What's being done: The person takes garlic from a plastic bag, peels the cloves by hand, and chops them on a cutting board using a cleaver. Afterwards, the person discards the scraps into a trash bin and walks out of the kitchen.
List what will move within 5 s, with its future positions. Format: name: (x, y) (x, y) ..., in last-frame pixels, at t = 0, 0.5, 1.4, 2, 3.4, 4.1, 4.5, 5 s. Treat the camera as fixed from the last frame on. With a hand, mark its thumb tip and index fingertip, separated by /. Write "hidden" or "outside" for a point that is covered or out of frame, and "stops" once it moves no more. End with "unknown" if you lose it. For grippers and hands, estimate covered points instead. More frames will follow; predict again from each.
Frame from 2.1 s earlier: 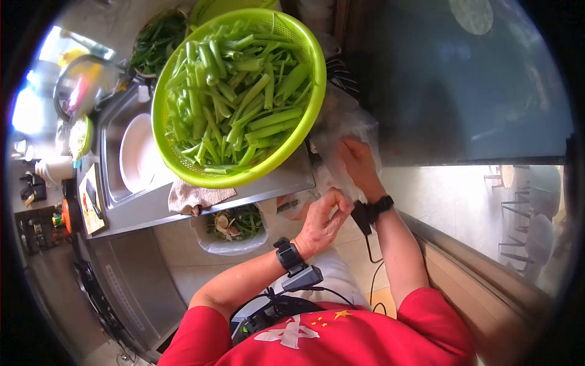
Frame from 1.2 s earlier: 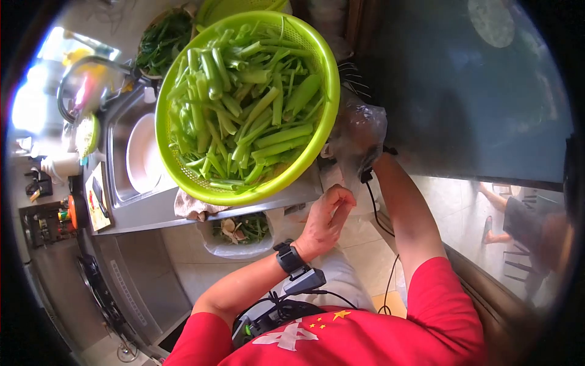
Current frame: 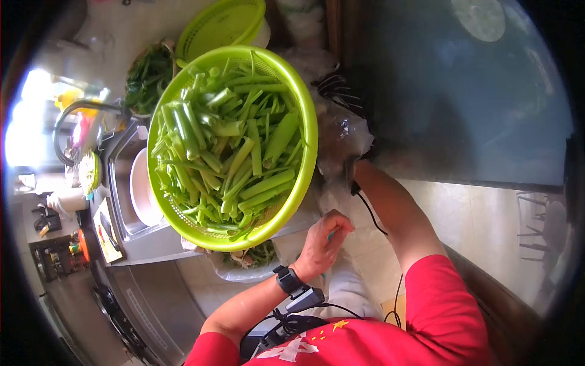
clear plastic bag: (343, 146) (346, 155) (361, 160) (346, 148) (346, 148) hidden hidden hidden
pair of garlic bulbs: hidden hidden (363, 135) (413, 222) (360, 256) (170, 353) (158, 354) (126, 310)
single garlic bulb: hidden hidden hidden (392, 225) (340, 269) (169, 353) (156, 353) (127, 324)
left hand: (345, 231)/(349, 229) (344, 228)/(348, 228) (345, 227)/(349, 224) (333, 211)/(316, 179) (222, 303)/(222, 290) (174, 361)/(169, 346) (160, 358)/(153, 347) (128, 326)/(121, 316)
right hand: (315, 148)/(314, 135) (315, 150)/(315, 137) (348, 141)/(362, 123) (406, 226)/(410, 210) (380, 248)/(351, 246) (166, 353)/(168, 349) (154, 354)/(152, 347) (128, 313)/(123, 304)

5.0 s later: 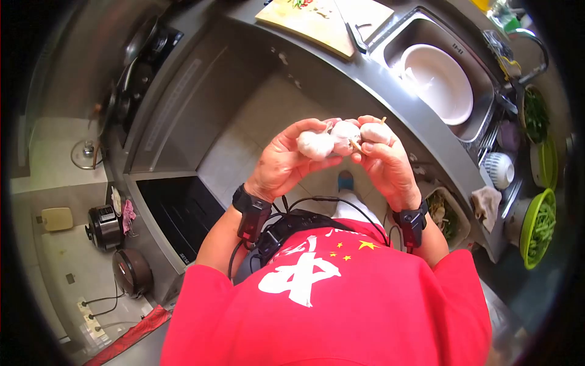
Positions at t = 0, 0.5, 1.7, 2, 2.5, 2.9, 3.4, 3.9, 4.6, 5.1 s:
pair of garlic bulbs: (361, 135) (319, 72) outside outside outside outside hidden hidden hidden hidden
single garlic bulb: (314, 145) (277, 84) (213, 27) (220, 8) outside outside outside outside outside outside
left hand: (317, 152)/(323, 120) (269, 78)/(287, 58) (213, 20)/(219, 18) (217, 3)/(223, 3) outside outside outside outside outside (234, 2)/outside
right hand: (367, 146)/(363, 120) (321, 74)/(323, 61) outside outside outside outside outside outside outside outside

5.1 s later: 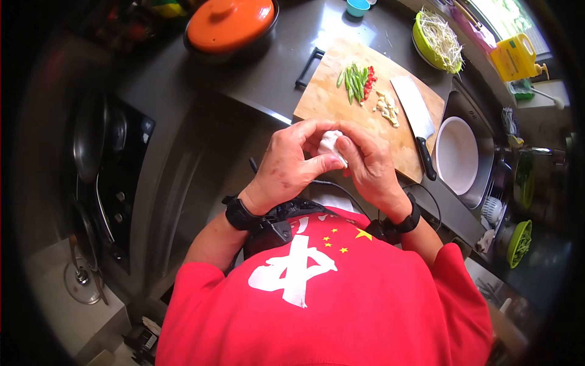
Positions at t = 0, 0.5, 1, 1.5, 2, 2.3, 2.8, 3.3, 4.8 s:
single garlic bulb: (333, 146) (340, 152) (342, 147) (354, 137) (322, 113) (304, 97) (287, 98) (279, 103) (329, 103)
garlic clove: hidden hidden hidden hidden (394, 144) (400, 144) (398, 141) (398, 138) (346, 111)
left hand: (339, 162)/(335, 130) (345, 158)/(346, 137) (350, 151)/(353, 136) (354, 138)/(360, 122) (326, 109)/(327, 95) (310, 102)/(308, 81) (289, 107)/(283, 88) (280, 111)/(275, 95) (333, 107)/(338, 88)
right hand: (341, 140)/(335, 130) (352, 140)/(347, 145) (355, 136)/(346, 138) (378, 125)/(359, 130) (399, 139)/(390, 134) (402, 142)/(404, 136) (396, 143)/(400, 138) (397, 139)/(400, 132) (354, 114)/(353, 111)

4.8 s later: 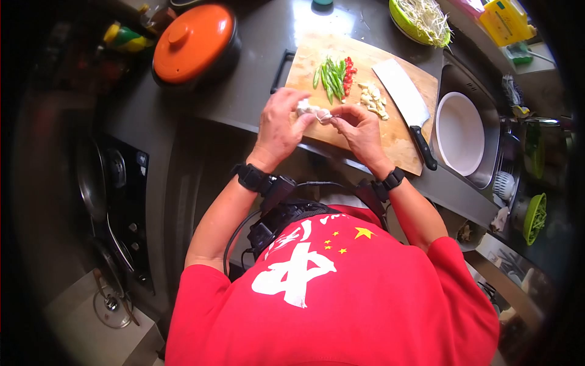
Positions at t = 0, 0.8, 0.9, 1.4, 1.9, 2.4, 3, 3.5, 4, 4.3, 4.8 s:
garlic clove: (324, 116) (325, 131) (327, 132) (339, 137) (342, 131) (342, 126) (341, 124) (312, 115) (293, 114) (286, 121) hidden
garlic clove: hidden hidden hidden (344, 135) (353, 128) (359, 96) (359, 96) (366, 88) (351, 7) hidden hidden
left hand: (307, 116)/(309, 95) (329, 139)/(329, 126) (329, 139)/(330, 127) (339, 138)/(339, 130) (344, 127)/(342, 123) (342, 120)/(344, 120) (342, 123)/(344, 119) (313, 119)/(314, 115) (294, 114)/(298, 109) (285, 121)/(292, 113) (324, 132)/(330, 129)
right hand: (333, 118)/(331, 114) (332, 131)/(330, 128) (334, 134)/(332, 130) (347, 135)/(342, 130) (358, 126)/(352, 124) (374, 119)/(371, 116) (360, 121)/(358, 120) (359, 99)/(364, 99) (351, 3)/(352, 10) outside (446, 132)/(436, 128)

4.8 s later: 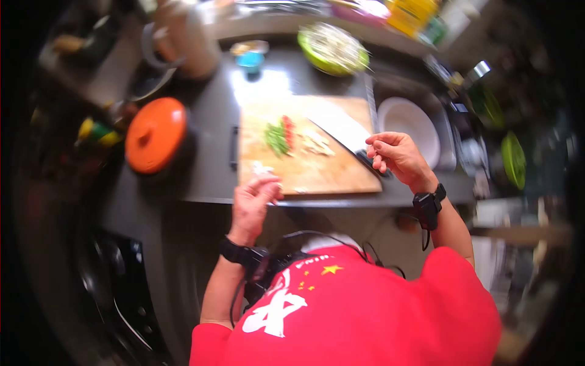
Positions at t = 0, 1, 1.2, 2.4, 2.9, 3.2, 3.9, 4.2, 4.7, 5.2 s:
cleaver with black handle: (344, 133) (344, 133) (338, 139) (340, 182) (337, 171) (330, 166) (336, 164) (336, 163) (336, 163) (311, 183)
left hand: (276, 184)/(280, 181) (341, 172)/(338, 167) (335, 173)/(331, 168) (330, 174)/(331, 169) (333, 170)/(332, 171) (334, 171)/(333, 171) (333, 176)/(333, 169) (338, 177)/(337, 171) (331, 174)/(329, 171) (280, 185)/(275, 183)
right hand: (376, 141)/(367, 143) (396, 167)/(400, 157) (365, 164)/(367, 144) (385, 202)/(385, 202) (379, 192)/(380, 191) (371, 187)/(373, 187) (370, 184)/(374, 185) (370, 186)/(374, 187) (369, 186)/(373, 188) (351, 206)/(353, 204)

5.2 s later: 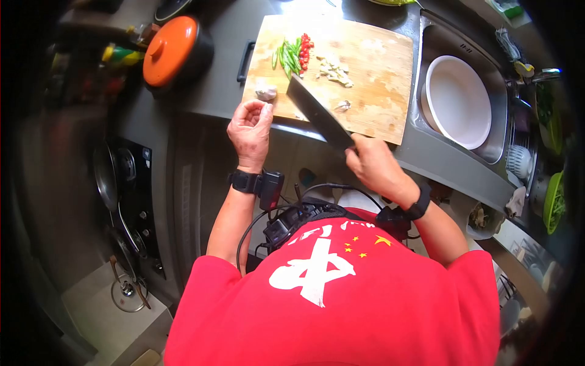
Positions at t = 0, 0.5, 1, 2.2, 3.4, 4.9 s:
cleaver with black handle: (319, 113) (399, 130) (442, 128) (420, 91) (384, 106) (387, 60)
left hand: (270, 106)/(265, 103) (306, 100)/(301, 98) (373, 109)/(374, 95) (340, 107)/(341, 104) (365, 121)/(363, 115) (382, 107)/(380, 101)
right hand: (351, 151)/(355, 150) (403, 173)/(405, 174) (432, 167)/(431, 170) (410, 162)/(423, 135) (385, 175)/(392, 143) (396, 102)/(393, 81)

